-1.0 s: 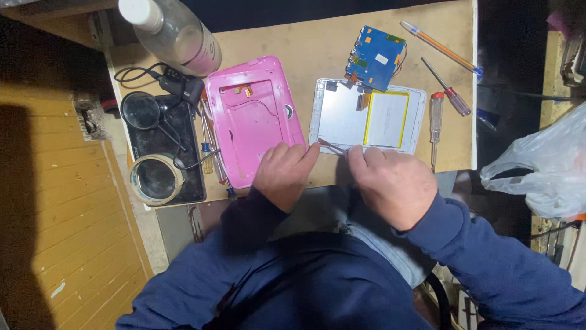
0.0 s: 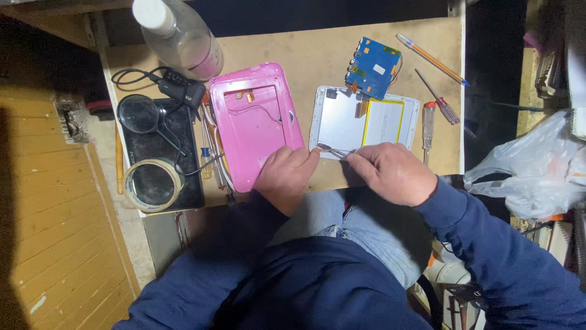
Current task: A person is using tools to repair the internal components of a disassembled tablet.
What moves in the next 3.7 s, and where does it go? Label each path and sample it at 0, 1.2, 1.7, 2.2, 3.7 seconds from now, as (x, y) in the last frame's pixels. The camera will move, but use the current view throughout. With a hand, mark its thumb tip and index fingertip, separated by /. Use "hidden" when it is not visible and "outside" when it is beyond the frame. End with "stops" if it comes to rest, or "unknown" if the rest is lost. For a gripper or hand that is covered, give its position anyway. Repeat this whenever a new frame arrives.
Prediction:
metal tweezers: (337, 153) (332, 152) (332, 148) (336, 148) (423, 161)
left hand: (314, 160)/(314, 158) (308, 155)/(312, 151) (298, 156)/(305, 148) (312, 156)/(306, 150) (304, 154)/(305, 147)
right hand: (353, 151)/(359, 174) (357, 174)/(352, 153) (362, 155)/(359, 148) (362, 150)/(365, 154) (443, 167)/(440, 170)

